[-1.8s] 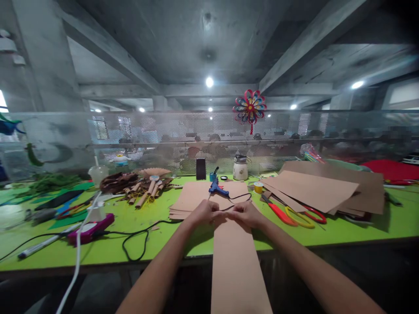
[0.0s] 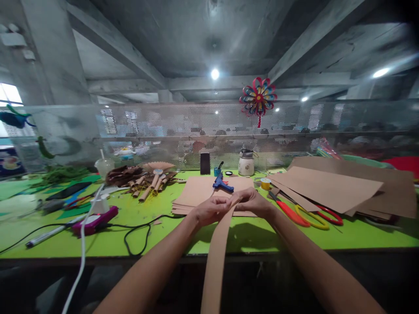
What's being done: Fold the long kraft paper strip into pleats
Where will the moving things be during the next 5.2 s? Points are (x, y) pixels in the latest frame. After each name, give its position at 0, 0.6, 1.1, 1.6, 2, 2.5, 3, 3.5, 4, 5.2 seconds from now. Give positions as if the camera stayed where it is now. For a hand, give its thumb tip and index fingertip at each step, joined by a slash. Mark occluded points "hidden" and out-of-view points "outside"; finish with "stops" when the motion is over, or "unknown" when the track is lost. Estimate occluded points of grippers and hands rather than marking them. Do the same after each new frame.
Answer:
long kraft paper strip: (216, 257) (241, 260) (239, 261) (236, 258) (232, 259) (232, 257) (240, 254) (240, 254) (243, 272) (239, 274)
left hand: (230, 209)/(231, 212) (226, 193)/(230, 206) (232, 209)/(224, 214) (231, 212)/(223, 218) (229, 214)/(222, 219) (225, 215)/(226, 216) (225, 208)/(223, 216) (230, 212)/(225, 218) (229, 217)/(230, 222) (219, 220)/(220, 227)
right hand: (235, 210)/(230, 208) (235, 209)/(236, 211) (233, 210)/(234, 213) (230, 212)/(230, 214) (235, 213)/(229, 214) (238, 214)/(226, 212) (232, 217)/(225, 209) (237, 212)/(229, 210) (233, 217)/(233, 220) (241, 220)/(240, 224)

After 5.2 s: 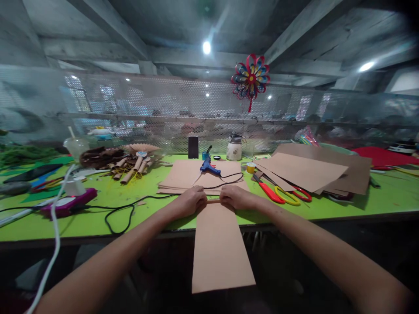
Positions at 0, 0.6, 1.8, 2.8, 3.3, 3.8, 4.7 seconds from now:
long kraft paper strip: (219, 244) (218, 246) (233, 243) (231, 233) (223, 237) (226, 237) (221, 232)
left hand: (202, 201)/(204, 207) (207, 201)/(207, 205) (209, 191)/(211, 197) (219, 190)/(214, 199) (218, 194)/(216, 201) (214, 192)/(212, 202) (212, 194)/(207, 201)
right hand: (223, 200)/(223, 203) (220, 202)/(222, 201) (227, 202)/(227, 205) (224, 187)/(221, 182) (217, 193)/(216, 195) (222, 190)/(224, 193) (223, 190)/(224, 194)

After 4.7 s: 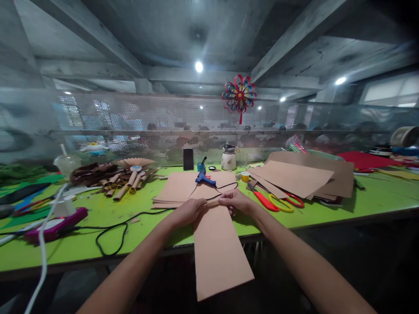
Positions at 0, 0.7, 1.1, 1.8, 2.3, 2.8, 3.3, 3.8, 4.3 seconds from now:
long kraft paper strip: (219, 246) (218, 242) (209, 242) (205, 241) (209, 251) (206, 252) (214, 258) (219, 255) (218, 246)
left hand: (208, 207)/(203, 214) (207, 201)/(199, 212) (206, 204)/(201, 212) (202, 200)/(200, 207) (207, 205)/(200, 213) (209, 207)/(204, 216) (210, 208)/(208, 214) (208, 209)/(205, 213) (203, 200)/(199, 209)
right hand: (219, 201)/(220, 205) (219, 197)/(224, 203) (218, 203)/(219, 208) (217, 205)/(215, 209) (214, 207)/(216, 212) (211, 210)/(212, 214) (211, 211)/(211, 215) (213, 208)/(212, 211) (218, 201)/(215, 201)

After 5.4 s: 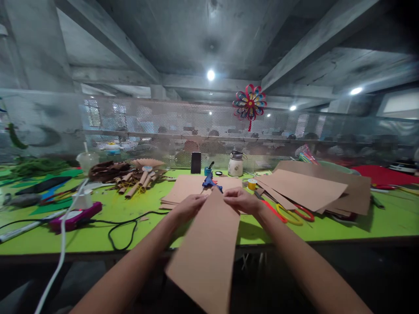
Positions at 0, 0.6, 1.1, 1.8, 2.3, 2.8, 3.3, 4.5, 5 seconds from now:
long kraft paper strip: (209, 244) (220, 264) (220, 265) (220, 265) (221, 264) (221, 265) (222, 265) (233, 267) (224, 255)
left hand: (206, 206)/(197, 202) (212, 217)/(213, 218) (214, 220)/(212, 221) (213, 221)/(211, 224) (208, 220)/(206, 225) (206, 221)/(207, 226) (207, 223)/(206, 227) (220, 221)/(209, 228) (215, 212)/(212, 219)
right hand: (225, 201)/(223, 202) (218, 219)/(219, 219) (218, 220)/(218, 220) (227, 219)/(227, 223) (230, 221)/(231, 224) (229, 224)/(230, 223) (227, 227)/(228, 224) (234, 229)/(235, 230) (224, 213)/(222, 214)

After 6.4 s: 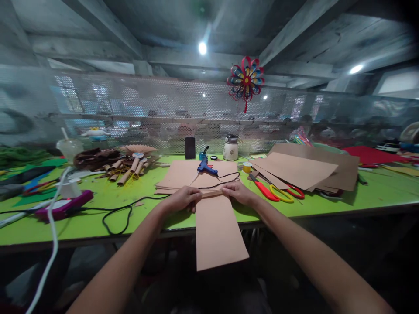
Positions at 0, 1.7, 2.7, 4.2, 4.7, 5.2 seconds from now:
long kraft paper strip: (218, 227) (209, 234) (218, 245) (220, 244) (219, 243) (224, 244)
left hand: (205, 196)/(196, 205) (204, 183)/(206, 191) (209, 206)/(206, 207) (206, 208)/(207, 212) (205, 208)/(206, 211) (208, 198)/(208, 204)
right hand: (222, 191)/(226, 198) (218, 190)/(217, 191) (213, 207)/(213, 206) (224, 208)/(222, 209) (221, 208)/(221, 209) (226, 208)/(223, 210)

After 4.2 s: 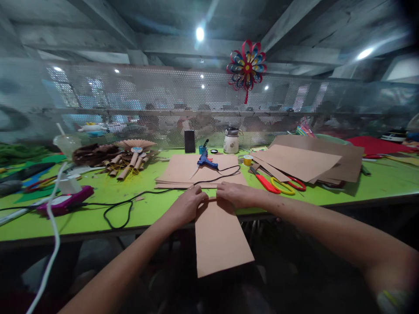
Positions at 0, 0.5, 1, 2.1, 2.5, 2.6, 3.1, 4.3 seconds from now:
long kraft paper strip: (220, 235) (220, 235) (225, 236) (221, 227) (227, 231) (228, 231) (233, 241) (231, 251)
left hand: (206, 202)/(207, 205) (205, 202)/(206, 205) (208, 191)/(208, 197) (215, 194)/(212, 202) (216, 211)/(215, 213) (216, 212)/(214, 217) (219, 216)/(220, 219) (216, 214)/(214, 223)
right hand: (224, 201)/(222, 202) (221, 201)/(222, 202) (226, 201)/(223, 203) (224, 189)/(223, 193) (227, 204)/(228, 204) (228, 206)/(228, 205) (227, 208)/(222, 211) (228, 202)/(230, 212)

